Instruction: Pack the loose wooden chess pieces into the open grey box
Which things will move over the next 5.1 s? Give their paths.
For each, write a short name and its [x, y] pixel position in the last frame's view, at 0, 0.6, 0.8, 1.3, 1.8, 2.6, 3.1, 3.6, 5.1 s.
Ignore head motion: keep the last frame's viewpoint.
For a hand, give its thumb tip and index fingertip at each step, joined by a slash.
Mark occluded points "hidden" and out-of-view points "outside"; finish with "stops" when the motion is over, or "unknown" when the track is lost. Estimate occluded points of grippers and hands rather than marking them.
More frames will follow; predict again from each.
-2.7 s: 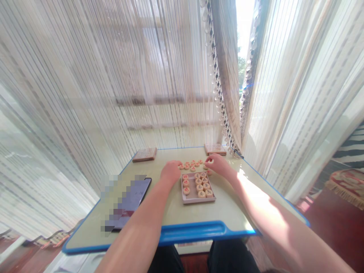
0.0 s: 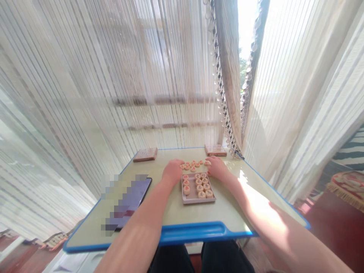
round wooden chess piece with red character: [206, 162] [208, 164] [207, 161] [193, 164] [193, 165] [192, 166] [193, 164] [189, 180] [190, 195]
left hand: [177, 168]/[184, 164] [179, 166]/[181, 160] [176, 163]/[180, 161] [193, 165]/[196, 164] [191, 163]/[196, 165] [191, 165]/[192, 160] [192, 165]/[193, 160] [182, 162]/[184, 162] [185, 163]/[187, 166]
right hand: [210, 166]/[205, 162] [210, 165]/[209, 165] [207, 162]/[206, 159] [194, 167]/[193, 163] [194, 168]/[192, 164] [193, 170]/[194, 167] [194, 169]/[193, 167] [189, 184]/[190, 180] [192, 200]/[195, 195]

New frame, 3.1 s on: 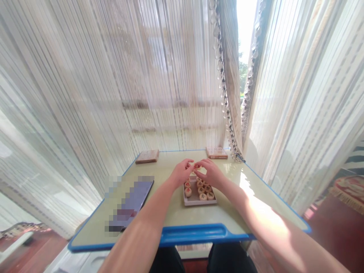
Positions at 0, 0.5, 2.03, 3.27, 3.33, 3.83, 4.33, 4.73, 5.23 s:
round wooden chess piece with red character: [195, 166] [190, 181] [191, 197] [193, 198] [192, 198] [191, 200] [189, 199] stops
left hand: [194, 167]/[194, 162] [184, 163]/[186, 164] [187, 165]/[189, 168] [189, 167]/[191, 169] [189, 167]/[191, 169] [190, 167]/[191, 170] [190, 167]/[191, 171] [189, 168]/[191, 169] [181, 175]/[187, 167]
right hand: [196, 171]/[195, 169] [191, 185]/[191, 182] [193, 202]/[196, 197] [199, 196]/[195, 203] [198, 196]/[194, 204] [196, 198]/[198, 206] unknown

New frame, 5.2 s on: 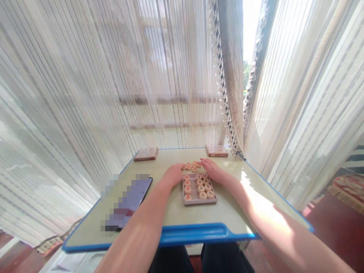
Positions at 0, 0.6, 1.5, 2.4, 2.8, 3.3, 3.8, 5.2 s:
round wooden chess piece with red character: hidden hidden hidden hidden [181, 169] [182, 168] [184, 167] [193, 168]
left hand: [181, 173]/[186, 165] [184, 171]/[185, 167] [178, 173]/[188, 164] [177, 173]/[188, 168] [183, 171]/[183, 166] [184, 171]/[183, 167] [187, 168]/[186, 166] [194, 169]/[193, 165]

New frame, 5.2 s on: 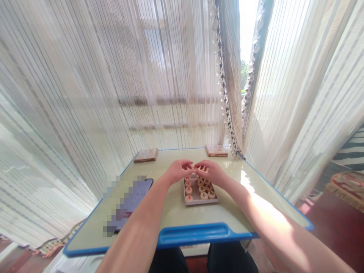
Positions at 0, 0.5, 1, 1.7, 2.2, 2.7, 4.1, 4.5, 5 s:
round wooden chess piece with red character: [194, 168] [189, 189] [190, 191] [190, 191] hidden hidden [194, 176] [193, 180] [194, 182]
left hand: [194, 169]/[194, 165] [180, 166]/[178, 163] [179, 166]/[178, 167] [180, 167]/[180, 170] [180, 167]/[179, 171] [180, 168]/[180, 171] [181, 167]/[181, 170] stops
right hand: [196, 171]/[194, 167] [193, 195]/[190, 190] [191, 203]/[187, 197] [190, 200]/[187, 200] [193, 182]/[189, 182] [205, 166]/[200, 165] [192, 179]/[190, 176] [193, 182]/[194, 181] [194, 184]/[194, 185]

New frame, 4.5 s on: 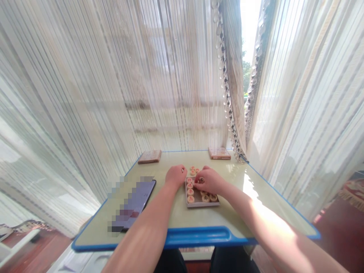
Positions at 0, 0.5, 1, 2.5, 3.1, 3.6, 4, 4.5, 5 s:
left hand: [184, 169]/[185, 172] [185, 169]/[185, 172] [185, 169]/[186, 172] [198, 181]/[197, 182] [195, 171]/[195, 173] [195, 177]/[194, 175] [192, 173]/[192, 174] [189, 169]/[193, 168] [186, 171]/[186, 174]
right hand: [195, 184]/[196, 184] [196, 186]/[196, 188] [197, 183]/[196, 183] [210, 165]/[210, 170] [212, 167]/[209, 167] [215, 171]/[212, 170] [213, 170]/[212, 170] [214, 165]/[212, 168] [213, 165]/[213, 163]

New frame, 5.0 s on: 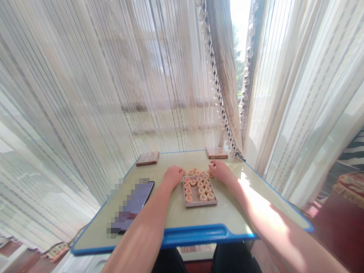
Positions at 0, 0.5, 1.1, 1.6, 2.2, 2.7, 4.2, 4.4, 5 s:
round wooden chess piece: [184, 173] [189, 168] [191, 166] [193, 179] [193, 179] [193, 177] [192, 180] stops
left hand: [184, 172]/[184, 174] [191, 168]/[189, 168] [193, 168]/[194, 167] [195, 182]/[194, 181] [194, 182]/[194, 182] [187, 171]/[189, 172] [185, 175]/[188, 176] [183, 175]/[186, 177] [185, 178]/[186, 179]
right hand: [211, 165]/[210, 163] [203, 167]/[201, 163] [197, 172]/[197, 169] [200, 169]/[200, 167] [200, 169]/[200, 167] [195, 177]/[196, 175] [193, 182]/[195, 180] stops

